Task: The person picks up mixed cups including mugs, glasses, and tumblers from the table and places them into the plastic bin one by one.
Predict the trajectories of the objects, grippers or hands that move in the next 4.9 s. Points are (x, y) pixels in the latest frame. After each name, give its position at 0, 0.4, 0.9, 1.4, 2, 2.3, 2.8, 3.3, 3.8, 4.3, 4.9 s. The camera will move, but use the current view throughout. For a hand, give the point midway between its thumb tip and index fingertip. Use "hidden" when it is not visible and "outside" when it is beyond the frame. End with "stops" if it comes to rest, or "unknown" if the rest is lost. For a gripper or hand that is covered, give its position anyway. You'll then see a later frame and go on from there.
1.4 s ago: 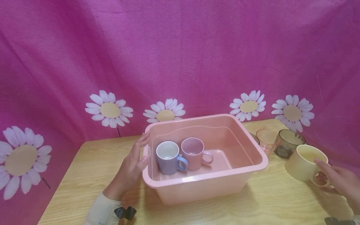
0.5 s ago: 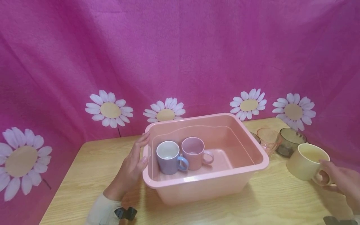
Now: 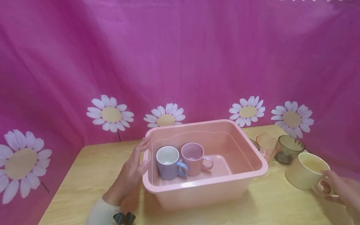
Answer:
pale yellow mug: (307, 171) (306, 171) (309, 167) (308, 165) (305, 155) (300, 147) (293, 137) (283, 129) (277, 125) (272, 119) (273, 115)
right hand: (319, 176) (317, 176) (321, 173) (321, 171) (318, 163) (315, 156) (308, 144) (297, 135) (290, 130) (286, 126) (286, 123)

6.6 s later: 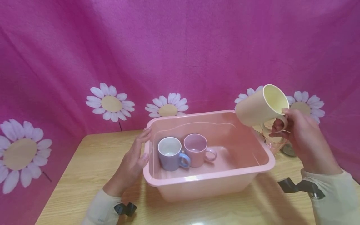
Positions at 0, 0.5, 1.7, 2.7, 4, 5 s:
pale yellow mug: (262, 106) (246, 108) (225, 119) (219, 125) (218, 130) (217, 136)
right hand: (276, 114) (261, 112) (240, 122) (232, 128) (231, 129) (226, 128)

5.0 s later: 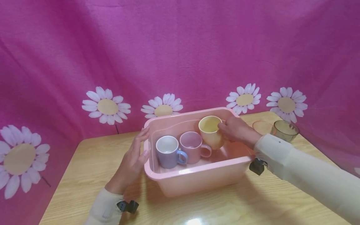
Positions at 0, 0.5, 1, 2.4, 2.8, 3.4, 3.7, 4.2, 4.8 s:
pale yellow mug: (211, 132) (212, 134) (211, 137) (210, 144) stops
right hand: (219, 124) (218, 126) (218, 130) (220, 137) (219, 137) (216, 135) (214, 136) (212, 139) (210, 136)

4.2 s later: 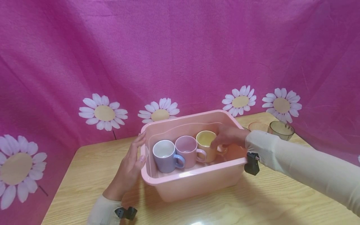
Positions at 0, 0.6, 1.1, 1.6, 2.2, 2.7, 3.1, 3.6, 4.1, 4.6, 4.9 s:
right hand: (208, 141) (207, 139) (205, 135) (204, 128) (206, 124) (208, 123) (215, 123) (219, 120) (227, 118) (233, 117) (235, 115)

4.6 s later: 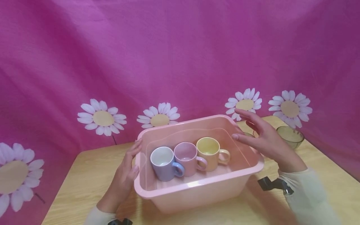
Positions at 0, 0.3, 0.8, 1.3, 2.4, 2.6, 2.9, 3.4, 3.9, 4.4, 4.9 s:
right hand: (235, 123) (237, 121) (244, 118) (245, 119) (245, 129) (245, 130) (245, 130) (240, 134) (239, 135) unknown

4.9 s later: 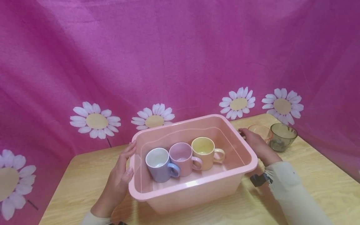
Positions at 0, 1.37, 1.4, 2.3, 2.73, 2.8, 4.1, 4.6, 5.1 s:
smoky gray transparent tumbler: (242, 134) (242, 128) (242, 128) (245, 124) (247, 121) (248, 121) (254, 114) stops
right hand: (238, 134) (241, 127) (241, 127) (245, 120) (247, 117) (247, 117) (255, 110) stops

